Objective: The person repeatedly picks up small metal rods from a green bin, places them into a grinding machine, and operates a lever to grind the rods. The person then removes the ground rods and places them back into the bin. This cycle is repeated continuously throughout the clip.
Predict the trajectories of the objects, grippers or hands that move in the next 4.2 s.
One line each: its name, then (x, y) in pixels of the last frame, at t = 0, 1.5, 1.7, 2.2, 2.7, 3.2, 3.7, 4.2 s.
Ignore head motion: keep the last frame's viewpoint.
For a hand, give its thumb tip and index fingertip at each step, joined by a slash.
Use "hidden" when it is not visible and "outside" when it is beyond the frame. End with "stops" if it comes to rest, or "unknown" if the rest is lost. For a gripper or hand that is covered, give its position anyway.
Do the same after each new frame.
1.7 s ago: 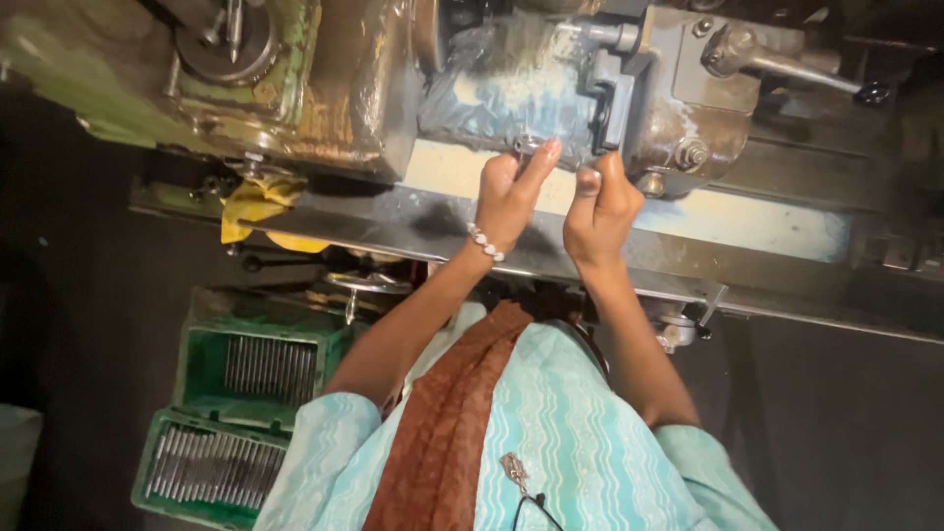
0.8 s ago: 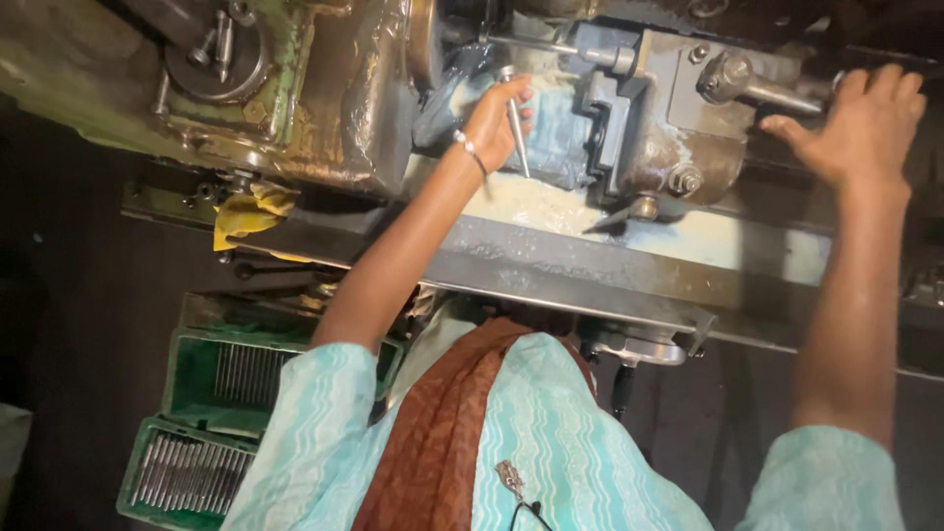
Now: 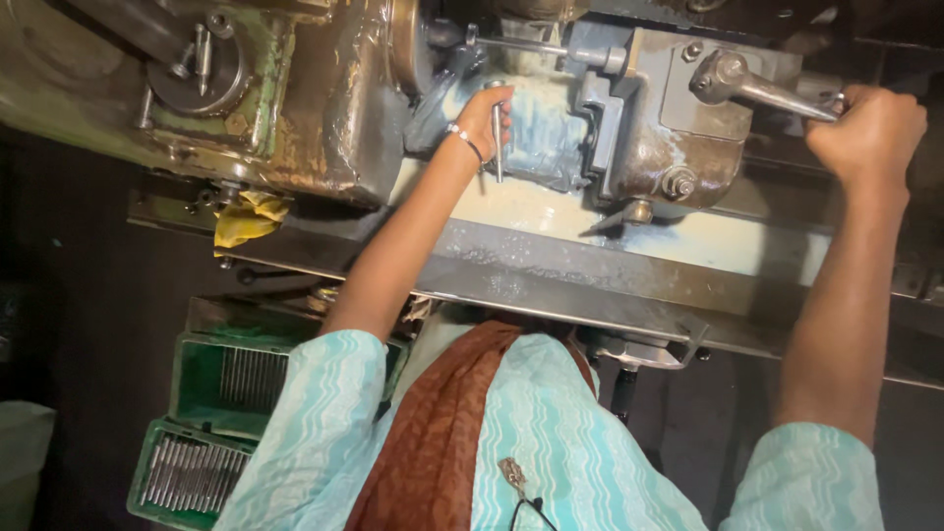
small steel rod: (497, 136) (522, 70) (513, 60) (522, 41) (517, 71) (517, 71) hidden hidden
small steel rod: (519, 46) (537, 55) (533, 49) (512, 63) (494, 105) (456, 154) (316, 358) (339, 394)
metal ring clamp with screw: (496, 86) (472, 70) (465, 66) (479, 54) (470, 55) hidden hidden hidden
metal ring clamp with screw: (472, 38) (493, 39) (484, 31) (466, 64) (450, 92) (438, 112) (318, 350) (334, 397)
left hand: (507, 89)/(500, 99) (507, 48)/(510, 42) (498, 36)/(500, 29) (495, 27)/(495, 19) (478, 67)/(481, 68) (455, 115)/(457, 121) (350, 335)/(343, 330) (388, 355)/(380, 363)
right hand: (834, 125)/(838, 122) (854, 131)/(868, 125) (850, 135)/(871, 133) (836, 140)/(847, 140) (902, 178)/(903, 185) (636, 326)/(638, 312) (541, 332)/(547, 322) (417, 344)/(407, 355)

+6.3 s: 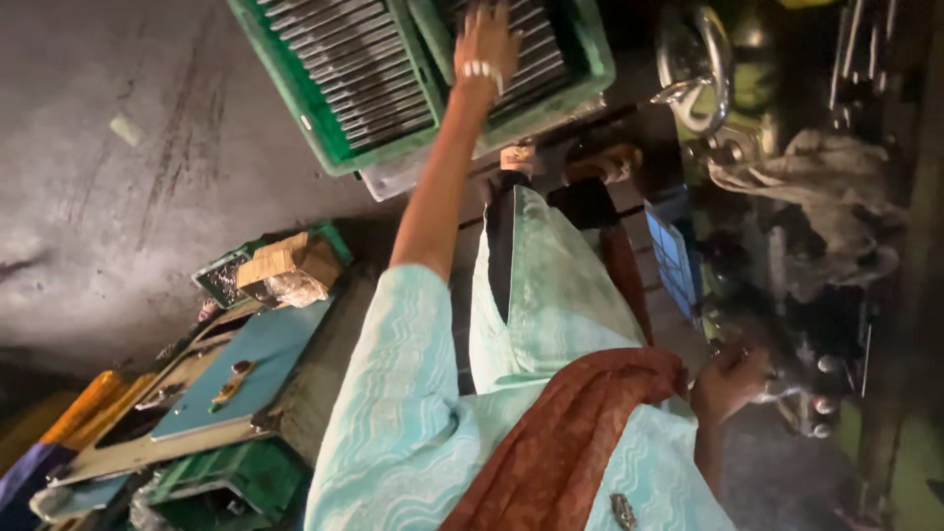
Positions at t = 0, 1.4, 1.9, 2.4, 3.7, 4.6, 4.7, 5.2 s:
small steel rod: hidden (696, 218) (759, 287) (727, 388) (812, 318) (920, 356) (901, 343) (849, 315)
metal ring clamp with screw: hidden (743, 213) (793, 291) (715, 365) (833, 314) outside outside (891, 337)
right hand: (735, 341)/(739, 344) (788, 250)/(795, 245) (799, 327)/(814, 329) (713, 334)/(693, 328) (811, 364)/(852, 381) outside outside (901, 423)/(873, 420)

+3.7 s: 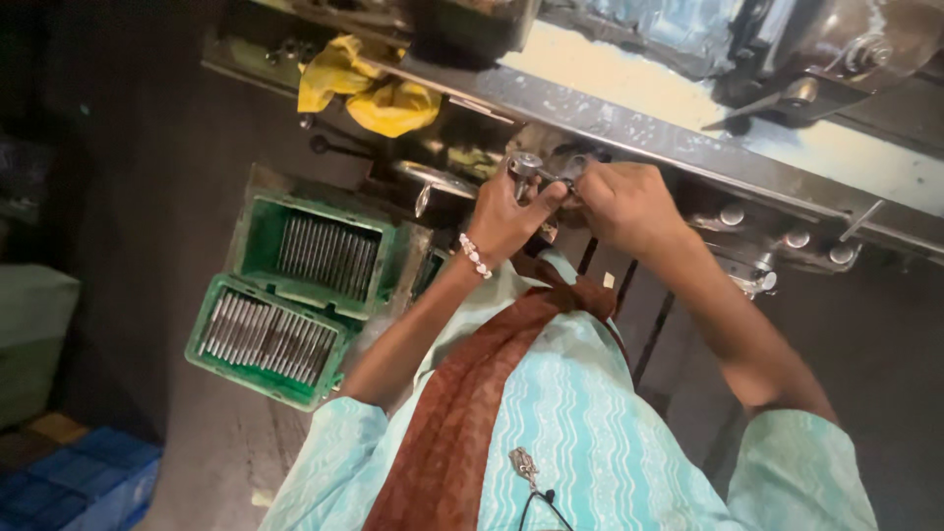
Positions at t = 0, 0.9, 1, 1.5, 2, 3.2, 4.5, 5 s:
metal lever with black knob: hidden hidden hidden outside outside outside (855, 1) (865, 4)
small steel rod: (522, 177) (505, 143) (504, 146) (517, 158) (517, 161) (549, 145) (518, 14) (514, 12)
metal ring clamp with screw: (529, 165) (513, 132) (512, 134) (526, 149) (528, 150) (559, 132) hidden outside
left hand: (563, 191)/(539, 178) (525, 144)/(522, 174) (522, 139)/(530, 169) (540, 154)/(525, 179) (543, 157)/(529, 184) (580, 129)/(565, 165) outside outside
right hand: (576, 203)/(593, 191) (558, 154)/(592, 175) (556, 151)/(586, 175) (579, 183)/(581, 197) (574, 183)/(577, 183) (625, 158)/(629, 166) (899, 54)/(914, 49) (913, 52)/(926, 45)

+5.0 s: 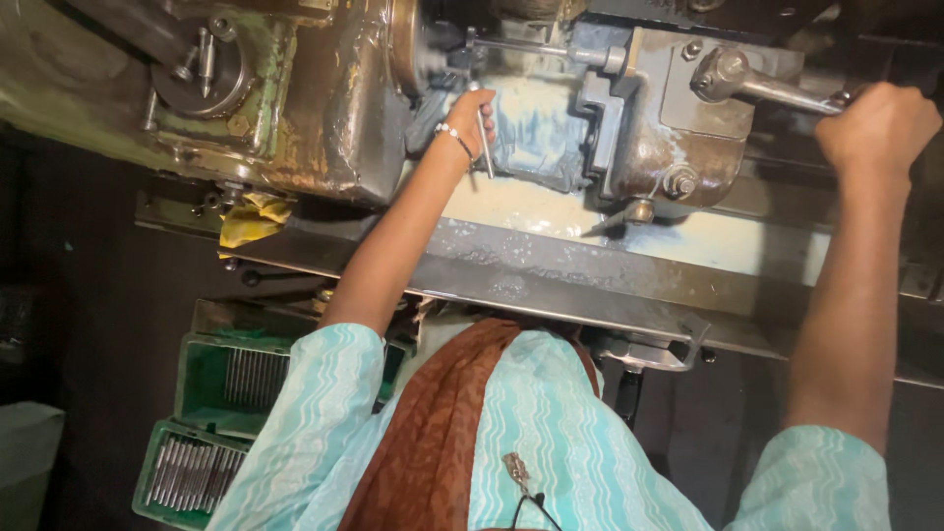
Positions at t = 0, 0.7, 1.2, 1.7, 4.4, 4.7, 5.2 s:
metal lever with black knob: (785, 94) (779, 110) (776, 124) (777, 121) (872, 305) stops
small steel rod: (519, 46) (519, 46) (487, 92) (504, 69) (302, 459) (357, 480) (455, 460)
small steel rod: (484, 139) (527, 117) (524, 125) (509, 72) (609, 126) (609, 126) hidden
metal ring clamp with screw: (470, 41) (470, 41) (459, 77) (473, 44) (334, 417) (383, 437) (464, 429)
metal ring clamp with screw: (475, 89) hidden hidden (453, 72) (546, 134) (546, 134) hidden
left hand: (490, 90)/(482, 95) (513, 77)/(512, 72) (510, 74)/(514, 66) (483, 52)/(485, 44) (385, 365)/(379, 381) (433, 379)/(426, 390) (493, 377)/(475, 396)
right hand: (846, 125)/(857, 118) (826, 135)/(853, 135) (820, 151)/(844, 156) (836, 156)/(852, 158) (487, 362)/(476, 360) (466, 364)/(455, 374) (497, 364)/(501, 383)

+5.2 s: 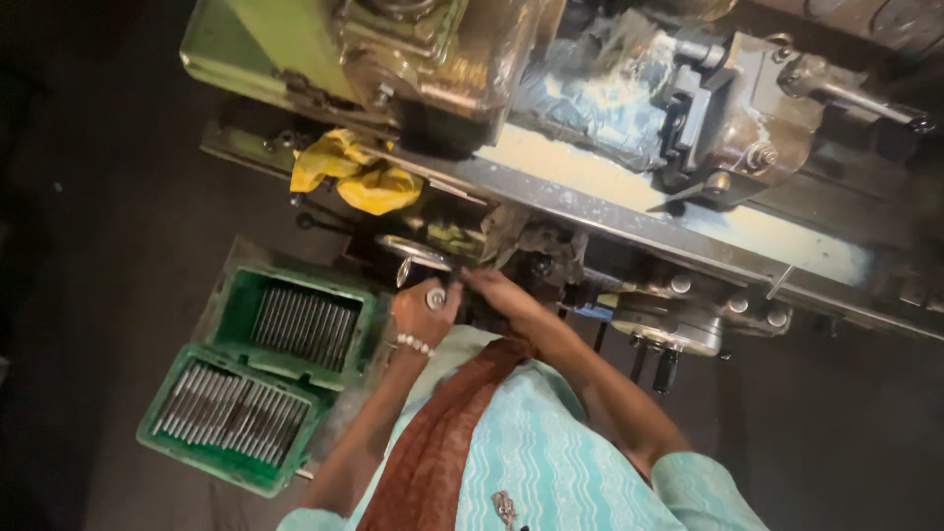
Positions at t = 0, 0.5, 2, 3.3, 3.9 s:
small steel rod: hidden hidden (277, 339) (479, 261) (475, 256)
metal ring clamp with screw: (437, 298) (440, 226) hidden (482, 237) (484, 236)
left hand: (455, 282)/(436, 301) (411, 240)/(429, 243) (309, 323)/(289, 304) (476, 259)/(480, 256) (468, 237)/(485, 251)
right hand: (460, 271)/(462, 290) (430, 244)/(444, 230) (560, 278)/(563, 275) (495, 240)/(497, 234) (503, 243)/(505, 237)

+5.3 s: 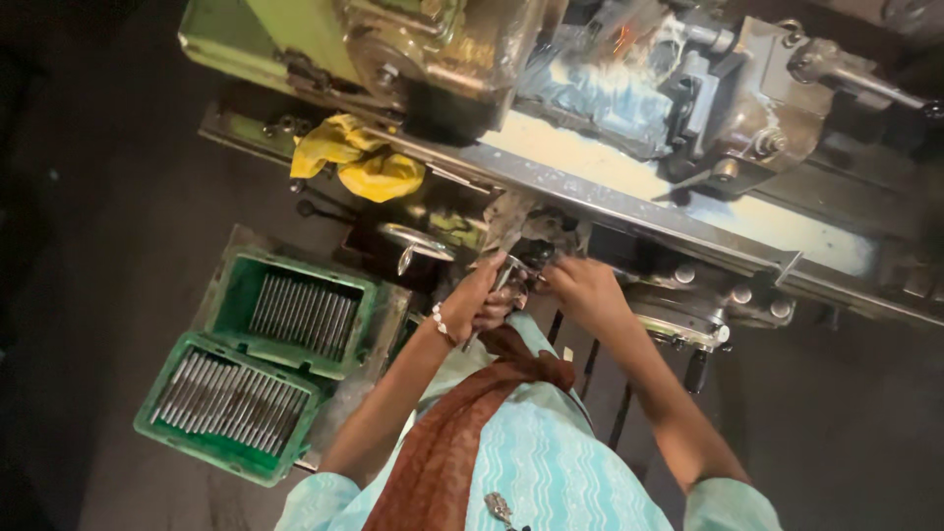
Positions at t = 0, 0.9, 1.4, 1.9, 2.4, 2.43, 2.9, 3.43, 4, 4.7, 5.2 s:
metal lever with black knob: (878, 86) (878, 86) (878, 86) (878, 86) (878, 86) (878, 86) (878, 86) (878, 86) (878, 86) (758, 132) (760, 116)
small steel rod: (503, 279) (511, 239) (508, 227) (515, 219) (522, 216) (521, 214) (531, 208) (531, 204) (496, 243) (498, 126) (492, 114)
metal ring clamp with screw: (518, 265) (520, 227) (518, 215) (525, 213) (535, 207) (534, 205) (542, 198) (543, 192) (518, 185) (499, 77) (496, 65)
left hand: (498, 254)/(515, 281) (535, 235)/(533, 247) (526, 210)/(524, 239) (537, 209)/(517, 237) (552, 209)/(535, 234) (553, 207)/(537, 230) (556, 201)/(545, 228) (560, 198)/(549, 225) (531, 192)/(519, 209) (517, 90)/(512, 88) (512, 78)/(503, 80)
right hand: (553, 289)/(551, 278) (562, 248)/(580, 251) (554, 228)/(574, 246) (560, 230)/(567, 244) (567, 233)/(569, 241) (572, 231)/(572, 240) (583, 219)/(583, 227) (594, 214)/(592, 224) (640, 223)/(631, 224) (777, 172)/(797, 171) (785, 157)/(793, 149)

